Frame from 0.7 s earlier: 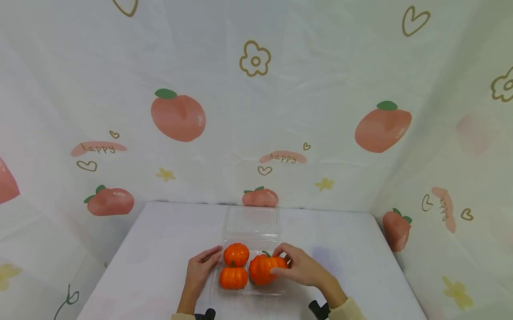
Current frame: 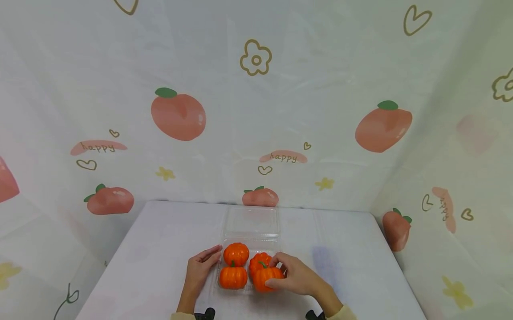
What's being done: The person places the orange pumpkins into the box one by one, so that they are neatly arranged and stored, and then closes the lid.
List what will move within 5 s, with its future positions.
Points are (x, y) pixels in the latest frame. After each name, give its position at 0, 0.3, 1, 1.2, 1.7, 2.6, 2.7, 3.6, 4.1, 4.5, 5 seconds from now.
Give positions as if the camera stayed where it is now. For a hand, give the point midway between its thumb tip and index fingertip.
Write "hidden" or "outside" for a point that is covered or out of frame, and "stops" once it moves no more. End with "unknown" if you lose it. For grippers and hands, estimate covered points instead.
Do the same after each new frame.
right hand: (266, 279) (270, 276) (265, 281) (264, 281) (266, 284) (264, 281) (265, 280) (282, 240) (284, 227) (280, 225) (279, 227)

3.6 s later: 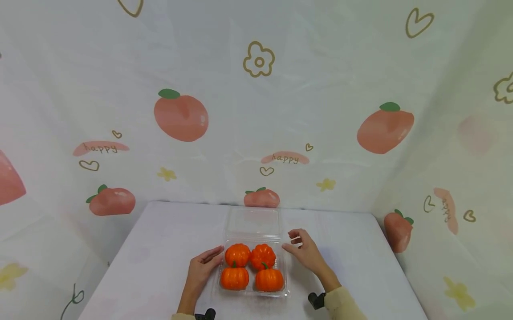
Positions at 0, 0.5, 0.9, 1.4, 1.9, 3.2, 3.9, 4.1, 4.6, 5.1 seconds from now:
right hand: (284, 241) (286, 228) (282, 226) (281, 228) (281, 227) (282, 218) (286, 226) (286, 230) (289, 244) (285, 256)

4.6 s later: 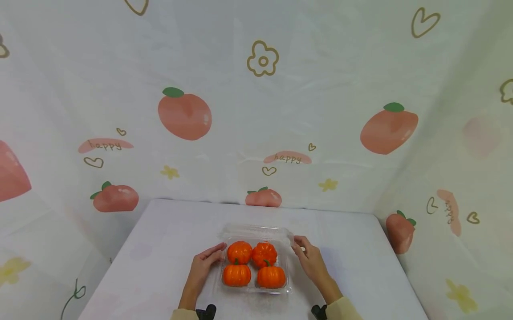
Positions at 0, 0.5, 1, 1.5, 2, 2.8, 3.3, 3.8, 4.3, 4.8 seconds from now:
small orange pumpkin with green stem: (271, 276) (271, 276) (272, 274) (272, 268) (269, 262) (270, 257) stops
clear plastic box with hinged lid: (256, 261) (255, 262) (256, 261) (256, 257) (253, 251) (255, 246) stops
round ribbed orange pumpkin: (265, 254) (265, 254) (266, 251) (265, 247) (263, 242) (264, 238) stops
left hand: (220, 249) (217, 248) (219, 248) (219, 247) (216, 241) (218, 241) (219, 264) (222, 267) stops
right hand: (290, 244) (286, 255) (288, 256) (288, 255) (284, 271) stops

